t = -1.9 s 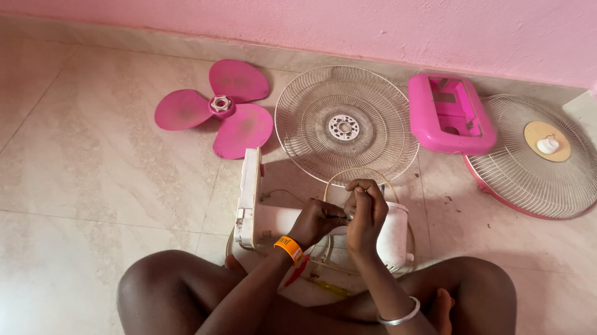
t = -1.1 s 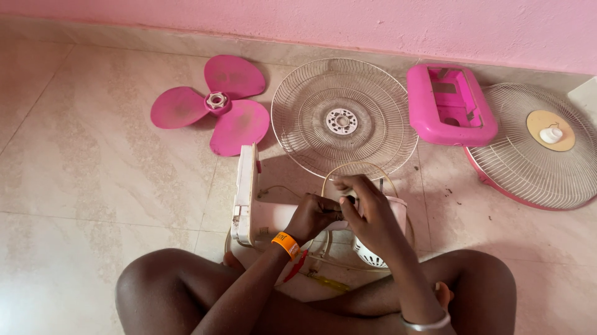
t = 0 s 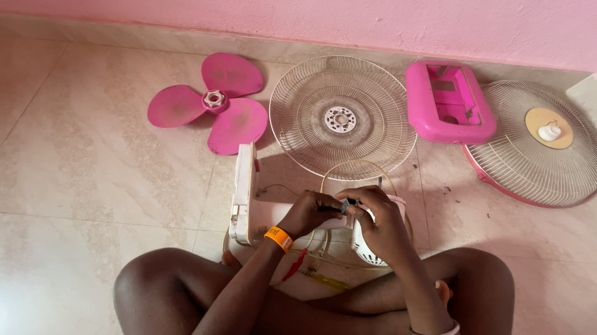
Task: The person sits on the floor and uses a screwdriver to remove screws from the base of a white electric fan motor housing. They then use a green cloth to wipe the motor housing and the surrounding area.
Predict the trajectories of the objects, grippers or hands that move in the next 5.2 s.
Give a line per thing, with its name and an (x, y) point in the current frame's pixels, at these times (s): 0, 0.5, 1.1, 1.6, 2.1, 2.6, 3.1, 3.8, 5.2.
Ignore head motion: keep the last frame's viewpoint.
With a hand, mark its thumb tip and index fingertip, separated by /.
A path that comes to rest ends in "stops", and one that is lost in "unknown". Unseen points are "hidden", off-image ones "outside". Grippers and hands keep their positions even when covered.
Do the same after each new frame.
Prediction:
right hand: (349, 208)/(341, 195) (337, 207)/(347, 194) (349, 212)/(334, 201) (338, 210)/(348, 196) (346, 210)/(340, 195) (337, 213)/(346, 185) (343, 207)/(340, 189) (343, 210)/(335, 192) (334, 209)/(329, 197)

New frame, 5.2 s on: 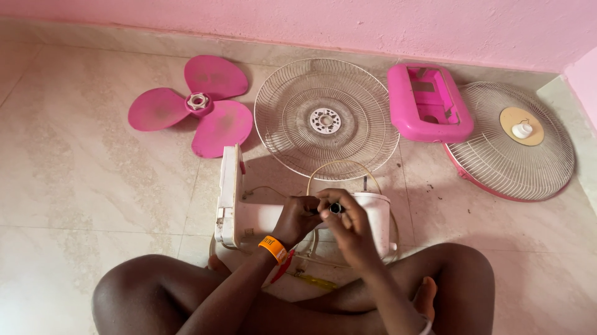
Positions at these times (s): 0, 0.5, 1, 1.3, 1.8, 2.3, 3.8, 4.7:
right hand: (322, 213)/(317, 201) (323, 198)/(316, 198) (329, 190)/(319, 187) (324, 194)/(318, 195) (329, 196)/(316, 195) (320, 209)/(323, 193) (325, 208)/(322, 189) (325, 208)/(331, 193)

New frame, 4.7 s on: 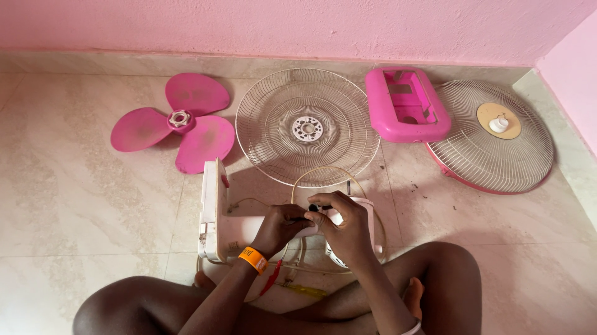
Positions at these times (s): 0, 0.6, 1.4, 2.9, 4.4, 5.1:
green-handled screwdriver: (312, 209) (306, 215) (308, 210) (312, 213) (312, 215) (377, 210)
left hand: (311, 225)/(312, 217) (309, 229)/(314, 221) (308, 225)/(308, 221) (305, 224)/(313, 214) (321, 234)/(314, 210) (308, 246)/(311, 207)
right hand: (305, 217)/(310, 201) (311, 216)/(304, 210) (304, 218)/(311, 205) (316, 215)/(307, 203) (309, 220)/(314, 209) (389, 178)/(376, 174)

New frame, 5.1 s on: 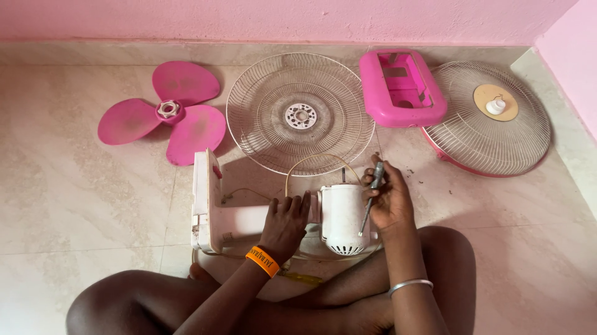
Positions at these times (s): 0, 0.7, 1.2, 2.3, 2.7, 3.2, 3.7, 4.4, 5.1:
white fan body with motor housing: (287, 217) (285, 218) (285, 218) (295, 199) (297, 194) (306, 184) (293, 182) (238, 186) (202, 196)
green-handled screwdriver: (372, 193) (395, 209) (381, 211) (388, 204) (385, 192) (388, 197) (369, 211) (320, 232) (307, 207)
left hand: (304, 230)/(306, 192) (298, 223)/(302, 192) (300, 228)/(304, 192) (302, 206)/(295, 163) (302, 205)/(287, 159) (305, 195)/(287, 152) (287, 200)/(278, 178) (257, 204)/(256, 182) (211, 204)/(222, 185)
right hand: (384, 160)/(372, 157) (389, 180)/(385, 179) (369, 189)/(365, 196) (380, 176)/(371, 168) (378, 185)/(373, 161) (375, 207)/(377, 161) (349, 215)/(353, 170) (319, 241)/(298, 210) (294, 213)/(288, 185)

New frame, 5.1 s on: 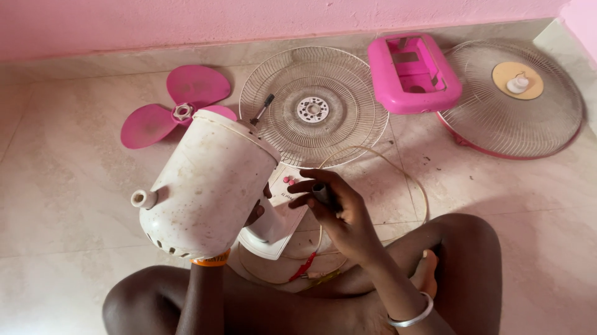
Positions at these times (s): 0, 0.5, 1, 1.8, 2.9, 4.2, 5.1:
white fan body with motor housing: (224, 191) (206, 196) (204, 216) (207, 205) (211, 203) (211, 203) (202, 194)
green-handled screwdriver: (322, 195) (296, 215) (296, 239) (291, 245) (289, 242) (279, 246) (282, 231)
left hand: (232, 198)/(242, 180) (214, 199)/(228, 182) (168, 209)/(188, 188) (175, 203)/(198, 183) (169, 207)/(202, 183) (161, 209)/(185, 184) (217, 187)/(225, 176)
right hand: (309, 201)/(301, 174) (280, 218)/(271, 207) (268, 245)/(243, 215) (268, 247)/(248, 207) (264, 240)/(252, 205) (266, 252)/(254, 205) (275, 236)/(265, 217)

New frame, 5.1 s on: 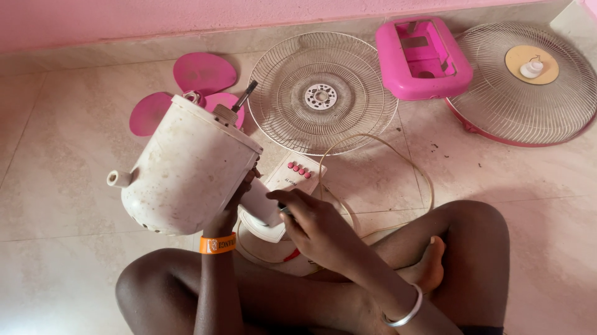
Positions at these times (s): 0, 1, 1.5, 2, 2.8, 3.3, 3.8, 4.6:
green-handled screwdriver: (287, 211) (288, 207) (281, 215) (282, 212) (279, 209) (286, 213) (279, 212) (317, 165)
left hand: (224, 170)/(232, 159) (224, 168)/(232, 157) (238, 169)/(241, 153) (242, 172)/(245, 155) (242, 172)/(244, 156) (242, 172)/(241, 153) (242, 171)/(243, 153) (247, 171)/(248, 159)
right hand: (281, 216)/(270, 198) (291, 221)/(308, 219) (280, 222)/(294, 224) (279, 216)/(294, 221) (276, 225)/(277, 205) (281, 216)/(281, 201) (274, 226)/(276, 202) (322, 182)/(311, 169)

